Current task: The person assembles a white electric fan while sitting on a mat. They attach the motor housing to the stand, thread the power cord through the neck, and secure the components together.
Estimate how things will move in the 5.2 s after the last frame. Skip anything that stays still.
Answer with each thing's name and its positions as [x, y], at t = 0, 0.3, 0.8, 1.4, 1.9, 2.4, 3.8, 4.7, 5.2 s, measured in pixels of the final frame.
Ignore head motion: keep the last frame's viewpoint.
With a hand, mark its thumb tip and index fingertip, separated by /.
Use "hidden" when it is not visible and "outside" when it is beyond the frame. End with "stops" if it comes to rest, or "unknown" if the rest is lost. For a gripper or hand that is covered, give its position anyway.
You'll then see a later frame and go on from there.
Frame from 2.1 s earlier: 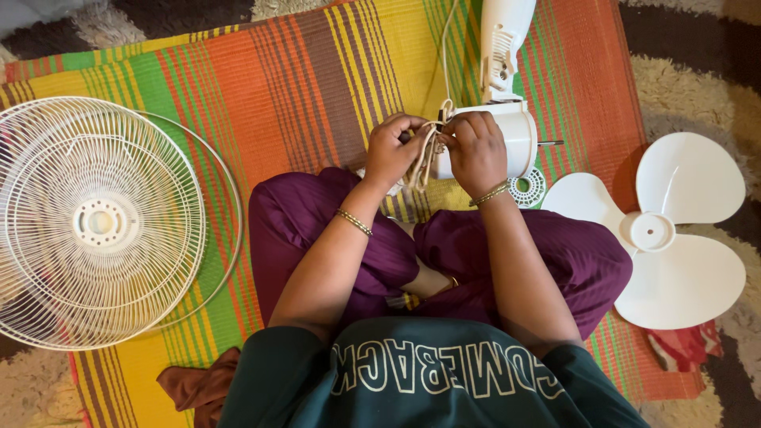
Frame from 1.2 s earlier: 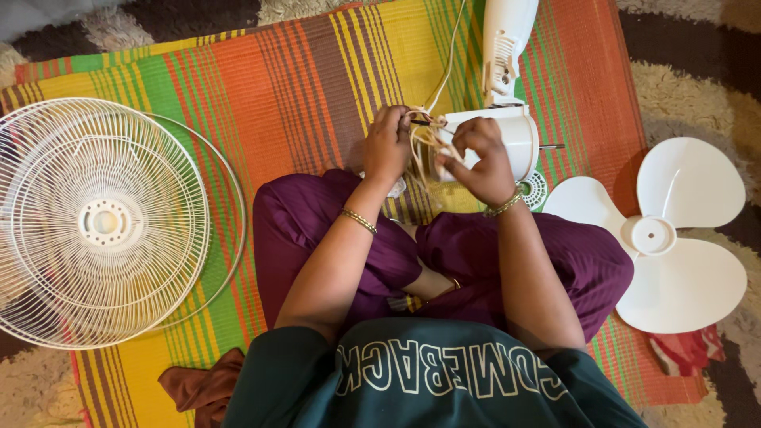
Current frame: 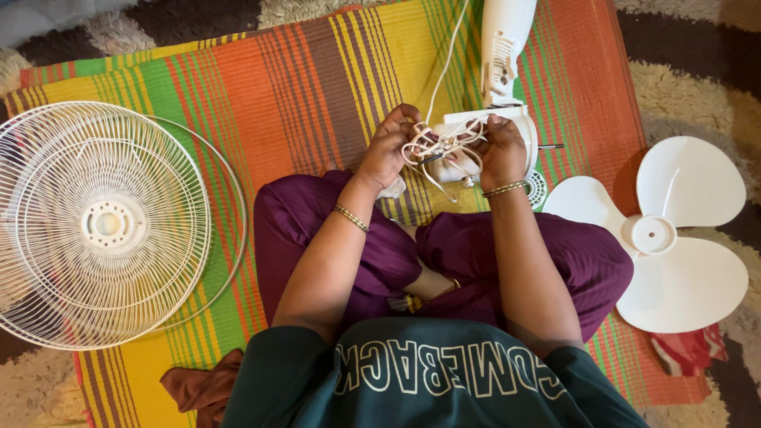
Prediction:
white power cord with plug: [440, 145] [438, 133] [473, 135] [449, 117] [435, 117] [444, 127] [448, 87] [533, 124] [496, 103]
left hand: [414, 133]/[419, 119] [391, 100]/[412, 106] [438, 161]/[440, 153] [393, 111]/[407, 119] [422, 132]/[429, 106] [434, 134]/[441, 121] [262, 91]/[292, 87] [479, 111]/[475, 110] [362, 174]/[362, 174]
right hand: [496, 116]/[489, 122] [506, 117]/[496, 119] [533, 110]/[526, 114] [539, 110]/[544, 108] [443, 135]/[456, 115] [443, 133]/[446, 126] [731, 136]/[727, 136] [719, 128]/[659, 143] [620, 128]/[610, 127]

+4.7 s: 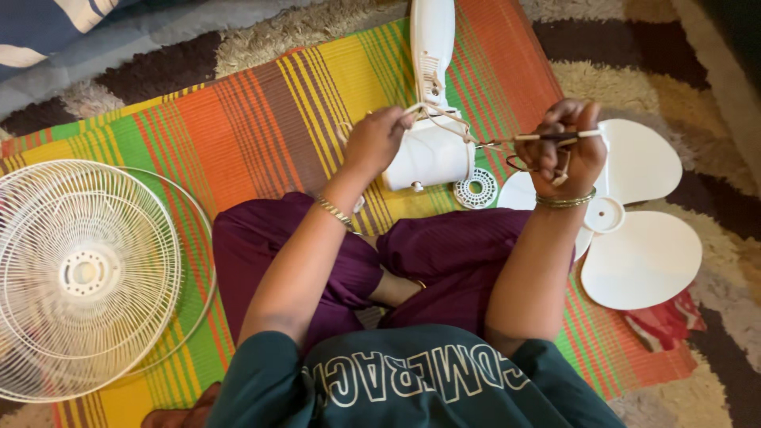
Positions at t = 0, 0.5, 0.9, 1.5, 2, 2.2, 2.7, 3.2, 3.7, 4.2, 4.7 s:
white power cord with plug: [452, 126] [388, 103] [334, 145] [366, 177] [455, 114] [434, 123] [430, 121] [421, 127] [407, 120] stops
left hand: [408, 122]/[406, 122] [246, 158]/[257, 163] [133, 281]/[154, 264] [381, 202]/[385, 173] [309, 148]/[296, 122] [297, 135]/[286, 119] [366, 131]/[362, 104] [409, 146]/[403, 134] [398, 143]/[402, 129] [382, 129]/[386, 121] [386, 130]/[391, 129]
right hand: [599, 105]/[553, 125] [523, 118]/[516, 119] [485, 169]/[478, 164] [484, 213]/[475, 214] [736, 147]/[740, 132] [688, 129]/[689, 122] [627, 103]/[619, 101] [590, 117]/[601, 113] [417, 133]/[418, 111] [425, 129]/[430, 128] [425, 137]/[422, 149]

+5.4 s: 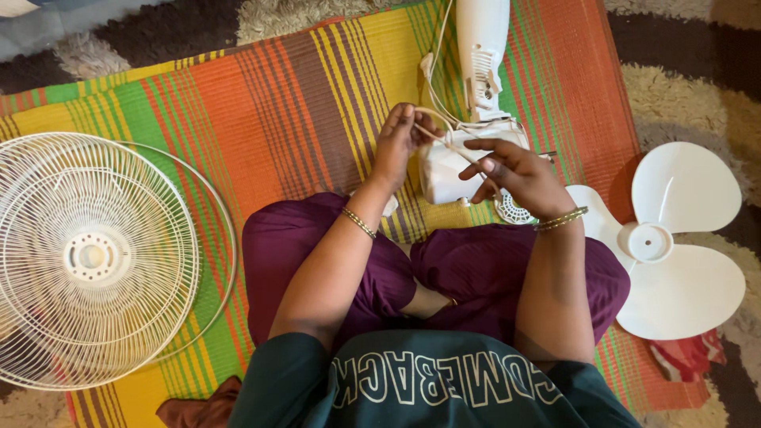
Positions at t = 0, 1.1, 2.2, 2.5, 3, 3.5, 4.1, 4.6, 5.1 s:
white power cord with plug: [440, 131] [458, 144] [459, 155] [394, 136] [357, 146] [413, 150] [426, 146] [436, 148] [440, 144]
left hand: [409, 109]/[424, 123] [444, 159]/[440, 153] [449, 191]/[449, 191] [310, 123]/[307, 132] [315, 87]/[327, 93] [370, 101]/[384, 110] [401, 127]/[419, 121] [386, 101]/[439, 125] [408, 127]/[415, 121]
right hand: [484, 161]/[468, 151] [494, 132]/[500, 129] [500, 121]/[508, 121] [489, 130]/[497, 127] [455, 140]/[464, 126] [453, 156]/[446, 160] [442, 163]/[441, 172] [456, 145]/[449, 174] [473, 153]/[477, 170]

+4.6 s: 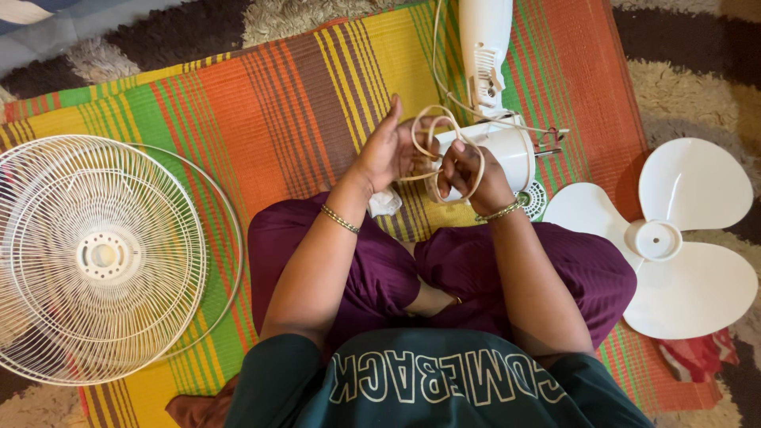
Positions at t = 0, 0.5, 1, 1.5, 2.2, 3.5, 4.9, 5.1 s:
white power cord with plug: [440, 145] [444, 140] [479, 114] [494, 135] [502, 136] [459, 107] [486, 147] [478, 162]
left hand: [389, 98]/[443, 122] [412, 124]/[418, 118] [315, 78]/[308, 64] [356, 100]/[359, 108] [466, 203]/[469, 182] [344, 106]/[344, 99] [446, 136]/[460, 123] [457, 150]/[480, 156]
right hand: [460, 141]/[453, 171] [478, 149]/[481, 166] [695, 119]/[657, 138] [731, 139]/[709, 168] [548, 141]/[563, 114] [577, 100]/[579, 98] [595, 113]/[566, 126] [586, 117]/[554, 131]

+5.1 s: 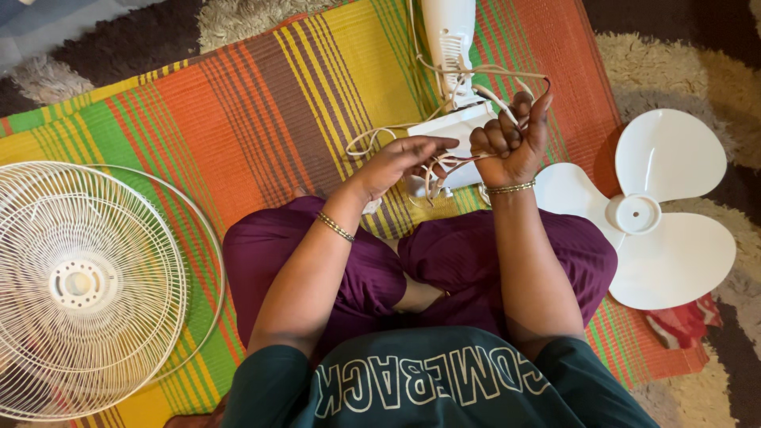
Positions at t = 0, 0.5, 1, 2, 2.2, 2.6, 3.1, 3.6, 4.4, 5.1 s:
white power cord with plug: [452, 152] [451, 144] [431, 124] [432, 123] [420, 125] [411, 136] [395, 142] [382, 145] [359, 135] [382, 145]
left hand: [430, 142]/[454, 145] [436, 152]/[438, 143] [391, 129]/[390, 117] [411, 121]/[419, 121] [413, 120]/[419, 122] [394, 103]/[400, 108] [369, 94]/[360, 72] [329, 78]/[324, 68] [227, 99]/[186, 87] [365, 146]/[369, 140]
right hand: [556, 98]/[525, 115] [503, 93]/[490, 113] [490, 98]/[489, 115] [492, 125]/[512, 78] [432, 136]/[434, 124] [426, 141]/[433, 141] [416, 170]/[424, 169] [420, 191]/[413, 183] [420, 176]/[415, 164] [406, 162]/[407, 155]

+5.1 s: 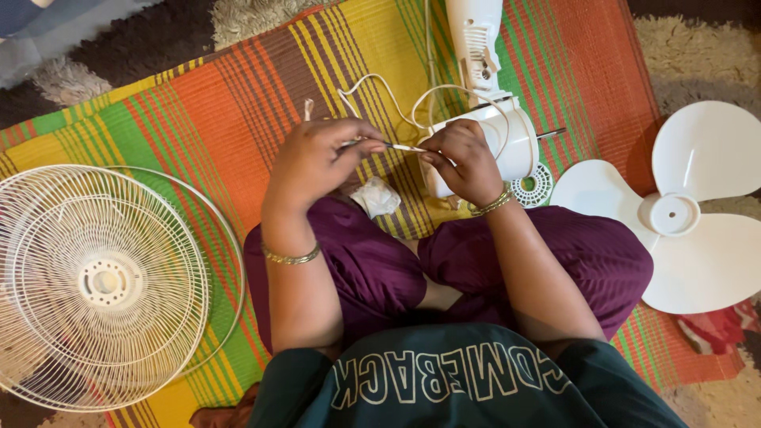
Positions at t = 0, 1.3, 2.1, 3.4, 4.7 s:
white power cord with plug: [398, 137] [388, 95] [255, 143] [256, 151] [256, 151]
white fan motor housing with neck: [480, 100] [480, 100] [480, 100] [500, 76] [492, 74]
left hand: [378, 144]/[382, 138] [411, 161]/[423, 149] [414, 108]/[407, 89] [410, 86]/[368, 60] [408, 121]/[412, 113]
right hand: [423, 157]/[424, 149] [519, 105]/[502, 101] [310, 157]/[285, 138] [519, 82]/[521, 88] [527, 69]/[522, 75]

